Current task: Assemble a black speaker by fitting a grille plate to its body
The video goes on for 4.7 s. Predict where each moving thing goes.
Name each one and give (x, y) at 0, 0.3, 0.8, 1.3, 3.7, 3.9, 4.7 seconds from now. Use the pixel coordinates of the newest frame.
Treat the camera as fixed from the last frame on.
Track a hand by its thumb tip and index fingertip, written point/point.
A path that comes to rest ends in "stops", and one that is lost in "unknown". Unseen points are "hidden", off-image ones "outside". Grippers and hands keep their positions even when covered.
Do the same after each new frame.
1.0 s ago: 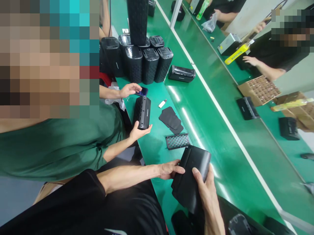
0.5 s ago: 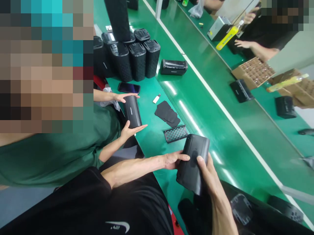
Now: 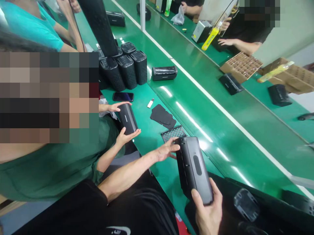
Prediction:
black speaker: (194, 170) (194, 187) (186, 165) (188, 177) (179, 184) (182, 184) (195, 200)
right hand: (194, 184)/(210, 177) (197, 207)/(210, 193) (195, 198)/(206, 180) (204, 181)/(202, 170) (190, 187)/(183, 188) (192, 187)/(186, 187) unknown

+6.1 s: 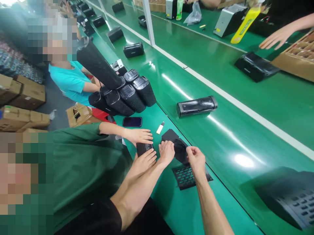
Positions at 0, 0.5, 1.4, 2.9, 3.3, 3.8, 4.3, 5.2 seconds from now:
black perforated grille plate: (187, 176) (187, 176) (198, 176) (191, 175) (187, 176) (194, 196) (181, 195) (177, 187)
black fabric sheet: (180, 149) (173, 138) (197, 176) (191, 174) (187, 175) (194, 195) (206, 213) outside
left hand: (161, 136)/(157, 142) (162, 129)/(164, 136) (202, 175)/(200, 177) (181, 172)/(179, 163) (178, 167)/(175, 168) (191, 184)/(191, 181) (180, 188)/(178, 185) (183, 178)/(179, 183)

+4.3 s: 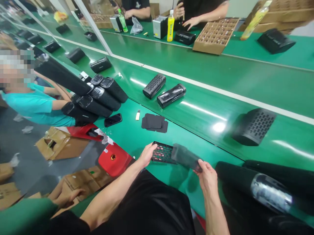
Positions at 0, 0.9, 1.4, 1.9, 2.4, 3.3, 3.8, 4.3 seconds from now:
black perforated grille plate: (166, 153) (163, 153) (169, 160) (167, 164) (165, 163) stops
black fabric sheet: (186, 157) (193, 173) (168, 156) (164, 158) (162, 157) (162, 155) stops
left hand: (159, 143)/(160, 145) (161, 139)/(160, 143) (167, 150)/(167, 150) (160, 147)/(163, 144) (160, 144)/(160, 144) (158, 142)/(159, 141) (155, 142)/(159, 140) (155, 142)/(159, 140)
right hand: (198, 158)/(202, 166) (198, 166)/(198, 176) (162, 158)/(161, 155) (176, 164)/(182, 162) (172, 162)/(174, 162) (175, 159)/(174, 158) (177, 159)/(176, 158) (176, 159)/(177, 157)

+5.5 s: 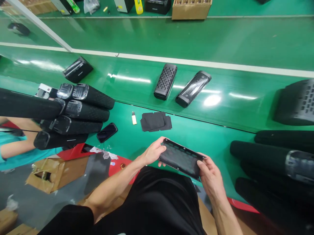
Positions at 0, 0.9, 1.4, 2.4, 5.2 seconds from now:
black speaker: (193, 89) (193, 89) (193, 89) (193, 89) (209, 153)
black perforated grille plate: (182, 159) (180, 160) (180, 157) (179, 155) (166, 136)
black fabric sheet: (181, 159) (180, 160) (180, 158) (178, 155) (166, 136)
left hand: (167, 148)/(170, 141) (164, 149)/(170, 143) (165, 149)/(170, 139) (164, 150)/(169, 139) (155, 126)/(180, 130)
right hand: (197, 160)/(198, 156) (197, 159)/(199, 159) (197, 157)/(199, 158) (196, 156)/(198, 156) (210, 146)/(229, 132)

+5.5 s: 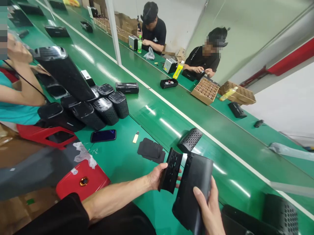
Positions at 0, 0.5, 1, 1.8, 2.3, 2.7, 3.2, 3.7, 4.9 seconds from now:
black speaker: (193, 191) (178, 180) (179, 177) (181, 189) (181, 200) (177, 193) (174, 197) (171, 205) (159, 205)
black perforated grille plate: (171, 170) hidden hidden hidden hidden hidden (173, 182) hidden (156, 203)
left hand: (167, 163)/(179, 171) (171, 170)/(180, 162) (174, 169)/(177, 157) (167, 175)/(178, 154) (166, 181)/(176, 161) (166, 174)/(168, 156) (165, 176)/(177, 198) (153, 195)/(158, 171) unknown
right hand: (197, 185)/(210, 177) (180, 174)/(198, 167) (182, 177)/(194, 169) (182, 220)/(196, 205) (182, 234)/(194, 212) (179, 221)/(189, 204) (188, 217)/(205, 192) (178, 222)/(186, 203) (171, 208)/(163, 215)

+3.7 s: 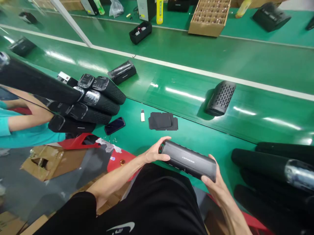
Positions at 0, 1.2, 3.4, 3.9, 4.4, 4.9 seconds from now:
black speaker: (188, 161) (180, 164) hidden hidden hidden hidden
right hand: (202, 171)/(208, 154) (194, 162)/(189, 168) unknown

